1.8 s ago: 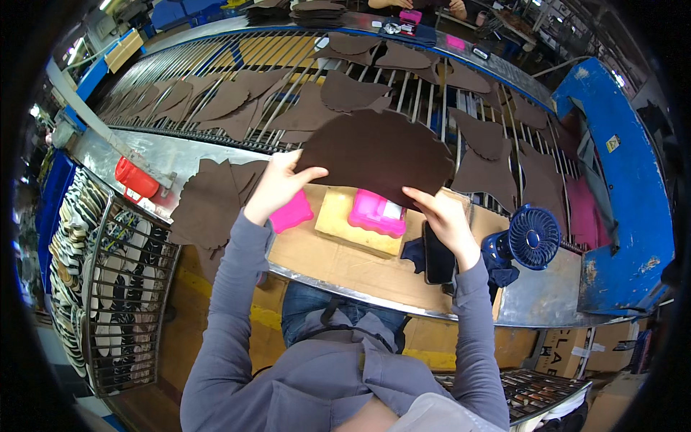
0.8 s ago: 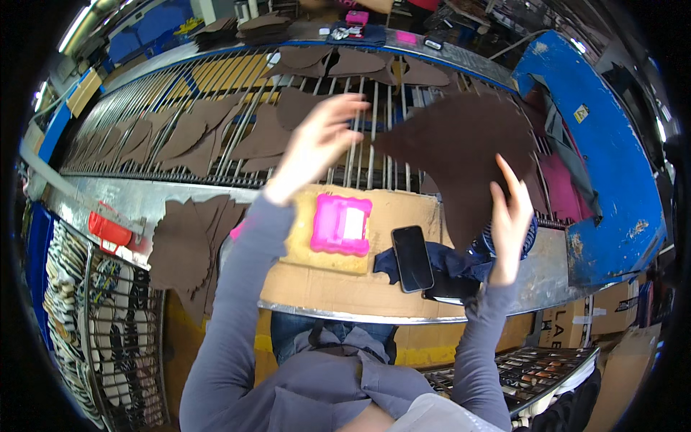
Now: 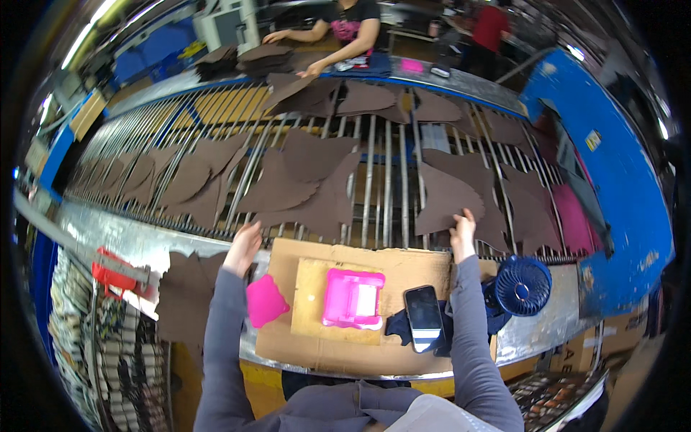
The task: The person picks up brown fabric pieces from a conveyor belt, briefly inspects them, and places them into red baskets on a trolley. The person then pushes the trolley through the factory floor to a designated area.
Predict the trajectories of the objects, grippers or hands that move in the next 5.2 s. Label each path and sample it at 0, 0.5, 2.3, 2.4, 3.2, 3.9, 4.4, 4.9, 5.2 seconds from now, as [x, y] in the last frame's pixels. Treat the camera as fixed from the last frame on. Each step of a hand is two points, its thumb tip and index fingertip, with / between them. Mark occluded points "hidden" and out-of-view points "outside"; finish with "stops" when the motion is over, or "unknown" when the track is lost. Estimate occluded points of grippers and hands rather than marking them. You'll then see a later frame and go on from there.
brown scalloped fabric piece: [448, 200] [472, 207] stops
brown scalloped fabric piece: hidden hidden [467, 191] [472, 202] [351, 212] [292, 240] [290, 247] [389, 277] [435, 291]
stack of brown fabric pieces: [302, 184] [309, 178] [184, 296] stops
left hand: [256, 224]/[255, 220] [283, 194]/[281, 195] [236, 217]/[210, 209] [235, 217]/[207, 210] [230, 303]/[212, 246] [234, 279]/[219, 250] [231, 273]/[218, 245] [324, 284]/[335, 263] [381, 289]/[401, 272]
right hand: [456, 217]/[466, 207] [377, 179]/[374, 175] [522, 226]/[533, 209] [534, 242]/[542, 226] [443, 266]/[454, 257] [375, 286]/[378, 275] [368, 287]/[371, 281] [422, 300]/[424, 296] [453, 313]/[456, 309]

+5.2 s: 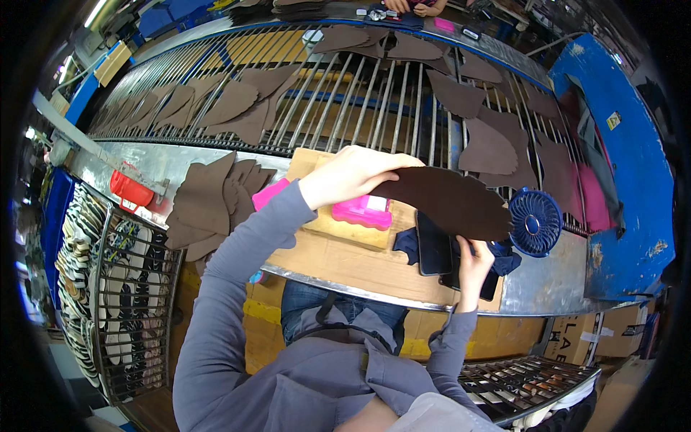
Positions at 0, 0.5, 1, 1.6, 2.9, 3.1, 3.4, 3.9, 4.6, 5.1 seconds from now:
brown scalloped fabric piece: [448, 201] [490, 207] [430, 92] [426, 124] [420, 132] [424, 130] [424, 131] [426, 134] [435, 133] [435, 133]
brown scalloped fabric piece: hidden hidden hidden hidden hidden hidden hidden [229, 129] [191, 202] [195, 200]
left hand: [396, 177]/[416, 162] [422, 164]/[471, 141] [391, 108]/[393, 100] [392, 135]/[394, 131] [390, 137]/[394, 137] [393, 136]/[397, 135] [396, 135]/[400, 138] [395, 139]/[397, 135] [223, 217]/[205, 207] [217, 219]/[201, 221]
right hand: [464, 240]/[467, 235] [567, 232]/[567, 218] [564, 196]/[572, 177] [569, 283]/[574, 273] [561, 276]/[564, 266] [558, 283]/[562, 273] [556, 270]/[559, 260] [480, 161]/[480, 143] [488, 222]/[487, 214] [463, 249]/[464, 237]

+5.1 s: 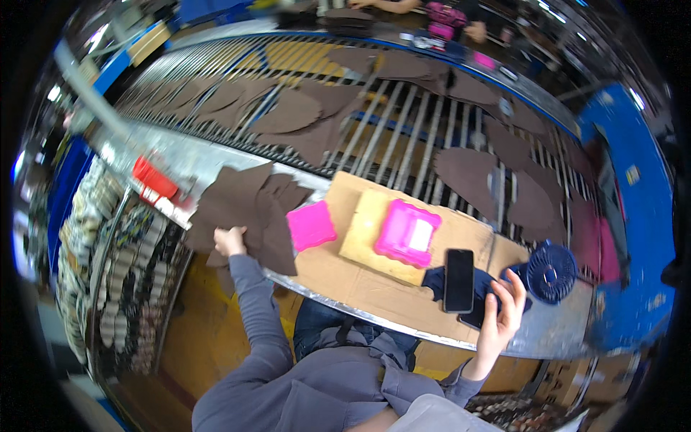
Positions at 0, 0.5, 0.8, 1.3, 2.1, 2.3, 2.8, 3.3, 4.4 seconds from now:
brown scalloped fabric piece: [230, 207] [260, 89] [460, 182] [392, 191] [462, 246] [481, 257] [541, 229] [478, 168] [488, 193]
left hand: [244, 227]/[226, 226] [214, 151]/[208, 135] [311, 154]/[315, 133] [306, 176]/[308, 164] [397, 211]/[423, 208] [421, 220]/[447, 221] [477, 213]/[490, 200] [435, 167]/[440, 160] [229, 233]/[213, 222]
right hand: [491, 296]/[494, 285] [480, 263]/[479, 246] [468, 205]/[459, 190] [429, 221]/[423, 208] [470, 263]/[469, 257] [489, 280]/[489, 275] [569, 286]/[571, 278] [503, 194]/[502, 186] [496, 263]/[495, 252]

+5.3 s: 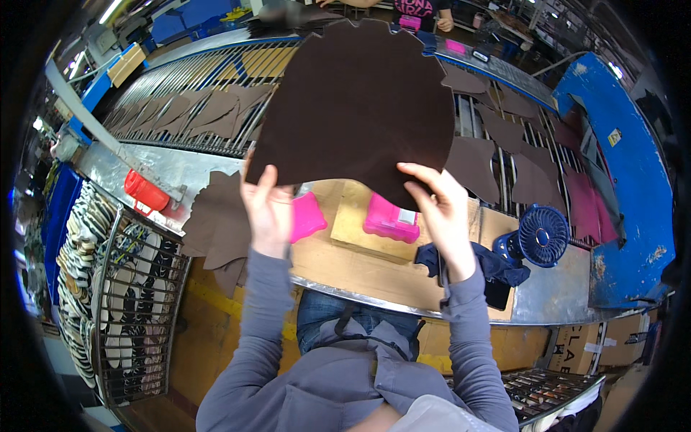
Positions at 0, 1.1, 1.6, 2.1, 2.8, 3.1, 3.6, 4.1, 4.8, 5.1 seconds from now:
brown scalloped fabric piece: [356, 108] [420, 183] [497, 220] [484, 96] [469, 142] [477, 142] stops
brown scalloped fabric piece: [216, 221] [216, 221] [216, 221] [216, 221] [232, 226] [232, 223] [234, 226] [272, 115] [372, 143] [413, 165]
left hand: [280, 167]/[271, 152] [352, 187]/[354, 173] [442, 210]/[439, 198] [429, 56]/[444, 48] [236, 238]/[217, 225] [242, 235]/[215, 219] [232, 228]/[218, 220] [231, 126]/[226, 99] [322, 142]/[326, 123] [367, 158]/[372, 140]
right hand: [408, 187]/[400, 169] [450, 223]/[443, 212] [521, 261]/[518, 249] [513, 113]/[510, 99] [472, 166]/[475, 164] [475, 150]/[479, 161] [497, 181]/[496, 166] [384, 179]/[370, 163] [416, 199]/[407, 184] [442, 216]/[435, 205]

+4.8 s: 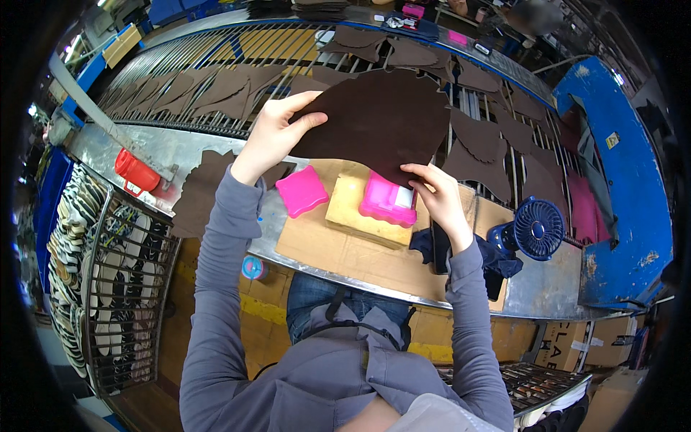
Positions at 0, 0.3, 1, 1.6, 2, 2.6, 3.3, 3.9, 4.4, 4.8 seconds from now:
brown scalloped fabric piece: [378, 121] [416, 146] [497, 214] [502, 111] [463, 142] [475, 153] stops
brown scalloped fabric piece: hidden hidden hidden hidden hidden hidden hidden hidden [248, 98] [364, 110]
stack of brown fabric pieces: [317, 99] [317, 99] [317, 99] [317, 99] [332, 111] [346, 113] [349, 100] [228, 207] [239, 190] [239, 190]
left hand: [324, 119]/[329, 100] [369, 138]/[375, 121] [468, 190]/[482, 182] [370, 84]/[372, 68] [293, 123]/[283, 115] [328, 119]/[303, 108] [332, 92]/[326, 74] [221, 219]/[209, 221] [246, 159]/[229, 149] [284, 151]/[281, 129]
right hand: [415, 183]/[407, 168] [440, 202]/[434, 190] [506, 263]/[502, 251] [514, 142]/[528, 124] [468, 162]/[479, 152] [472, 163]/[487, 149] [489, 188]/[500, 172] [482, 185]/[492, 173] [371, 208]/[370, 173] [416, 176]/[411, 160]

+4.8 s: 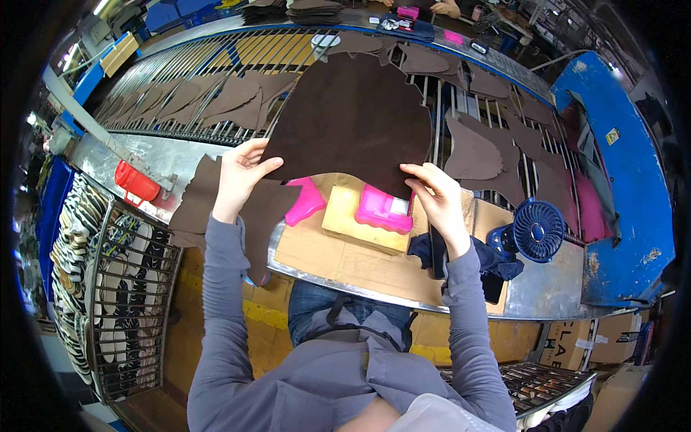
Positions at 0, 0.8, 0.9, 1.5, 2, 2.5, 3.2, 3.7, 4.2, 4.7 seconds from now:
brown scalloped fabric piece: [351, 121] [392, 177] [428, 191] [494, 202] [434, 96] [429, 119] [433, 128] stops
brown scalloped fabric piece: [200, 197] [200, 197] [200, 197] [200, 197] [200, 197] [200, 197] [204, 204] [201, 201] [237, 165] [346, 114]
left hand: [278, 161]/[275, 139] [329, 173]/[330, 159] [362, 178]/[367, 167] [451, 188]/[468, 172] [401, 109]/[403, 103] [405, 129]/[405, 128] [235, 225]/[208, 215] [207, 206]/[209, 198] [167, 104]/[173, 115] [301, 150]/[300, 134]
right hand: [412, 182]/[406, 167] [443, 212]/[438, 203] [452, 226]/[452, 220] [548, 236]/[548, 227] [530, 233]/[536, 219] [534, 276]/[538, 264] [530, 252]/[527, 243] [484, 259]/[480, 250] [356, 186]/[360, 123] [408, 174]/[405, 150]

